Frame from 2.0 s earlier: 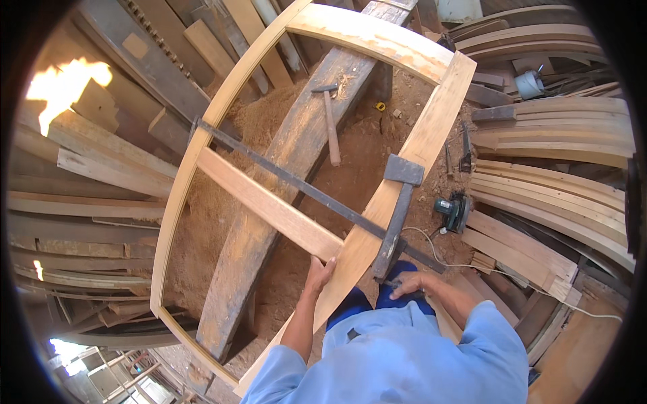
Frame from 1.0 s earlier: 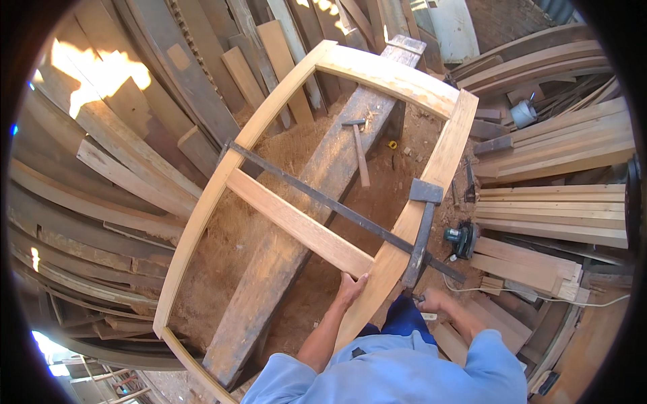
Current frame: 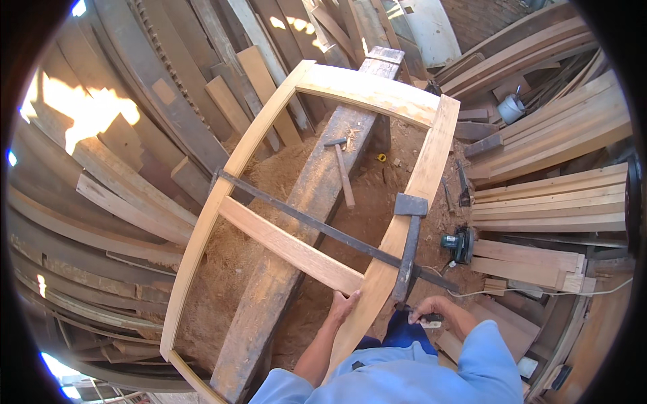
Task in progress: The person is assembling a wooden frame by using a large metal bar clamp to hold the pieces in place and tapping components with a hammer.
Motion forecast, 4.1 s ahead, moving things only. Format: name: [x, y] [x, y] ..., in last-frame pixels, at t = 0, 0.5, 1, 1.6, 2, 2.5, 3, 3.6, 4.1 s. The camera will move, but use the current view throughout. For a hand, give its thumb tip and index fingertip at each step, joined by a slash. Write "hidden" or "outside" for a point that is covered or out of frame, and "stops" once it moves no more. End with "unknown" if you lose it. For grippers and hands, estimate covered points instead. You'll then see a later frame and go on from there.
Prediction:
long metal bar clamp: [336, 233] [331, 226] [342, 214] [340, 219] [345, 230] [338, 236] [340, 253] [347, 275] [383, 301]
left hand: [359, 291]/[344, 286] [361, 290]/[349, 290] [365, 289]/[356, 283] [364, 289]/[354, 286] [360, 293]/[349, 291] [312, 229]/[314, 235] [295, 217]/[300, 226] [316, 241]/[320, 257] [365, 264]/[366, 284]
right hand: [410, 322]/[414, 323] [411, 319]/[414, 320] [420, 311]/[420, 311] [430, 311]/[425, 303] [425, 309]/[428, 301] [417, 315]/[419, 308] [421, 287]/[426, 283] [424, 306]/[432, 305] [425, 350]/[450, 333]

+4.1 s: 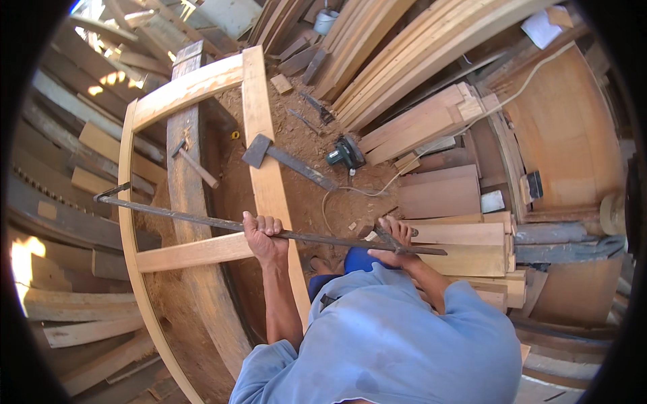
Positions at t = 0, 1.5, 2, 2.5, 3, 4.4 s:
long metal bar clamp: [288, 234] [473, 328] [485, 348] [490, 359] [466, 362] [491, 315]
left hand: [241, 213]/[253, 228] [442, 267]/[448, 277] [453, 300]/[459, 304] [420, 300]/[416, 290] [376, 256]/[374, 255] [377, 262]/[372, 266]
right hand: [373, 250]/[381, 221] [502, 361]/[502, 373] [506, 358]/[509, 356] [499, 359]/[492, 357] [471, 357]/[468, 359] [496, 306]/[495, 305]

